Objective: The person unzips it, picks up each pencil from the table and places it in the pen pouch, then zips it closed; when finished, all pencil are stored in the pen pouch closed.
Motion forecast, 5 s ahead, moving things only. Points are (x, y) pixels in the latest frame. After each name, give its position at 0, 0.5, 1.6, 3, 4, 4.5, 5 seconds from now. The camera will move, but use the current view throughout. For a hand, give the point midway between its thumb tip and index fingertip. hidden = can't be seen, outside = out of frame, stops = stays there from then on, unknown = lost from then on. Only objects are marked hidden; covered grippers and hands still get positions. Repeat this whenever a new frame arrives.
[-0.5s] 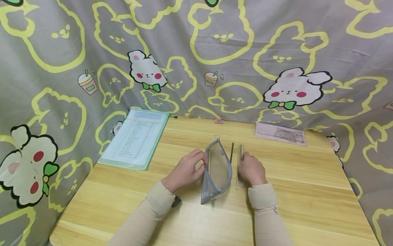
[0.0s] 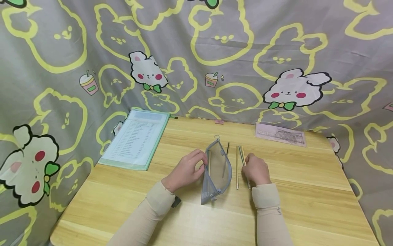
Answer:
gray mesh pen pouch: (216, 172) (214, 170) (211, 170) stops
yellow striped pencil: (245, 167) (241, 164) (215, 166) (207, 168) hidden hidden hidden
teal striped pencil: (245, 165) (245, 165) (245, 165) (245, 165) (245, 165) (243, 168) (235, 164)
left hand: (205, 166) (201, 165) (200, 164) (202, 164) (195, 163) stops
right hand: (248, 166) (241, 159) (214, 165) (211, 166) (245, 160) (245, 166) (236, 159)

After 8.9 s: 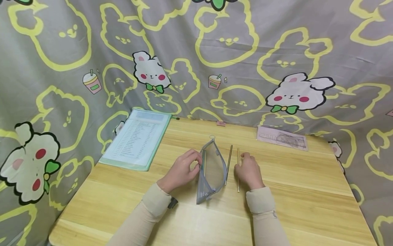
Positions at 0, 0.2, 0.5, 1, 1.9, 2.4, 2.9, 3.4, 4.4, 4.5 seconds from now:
yellow striped pencil: (238, 169) (237, 170) (235, 169) (235, 168) (221, 178) (218, 174) (218, 171) (216, 172) (213, 177) (210, 173)
right hand: (241, 161) (240, 163) (238, 168) (237, 162) (220, 173) (218, 171) (218, 168) (217, 167) (214, 171) (213, 171)

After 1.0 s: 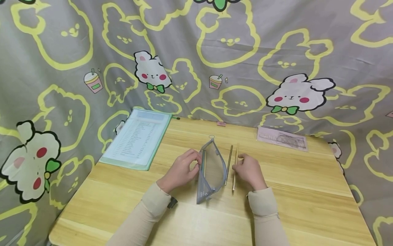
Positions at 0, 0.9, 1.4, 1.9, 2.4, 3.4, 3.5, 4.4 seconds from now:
yellow striped pencil: (235, 168) (222, 177) (219, 174) (219, 171) (217, 171) (214, 177) (211, 173) hidden
right hand: (238, 162) (220, 173) (218, 171) (218, 168) (217, 167) (215, 171) (214, 171) (228, 161)

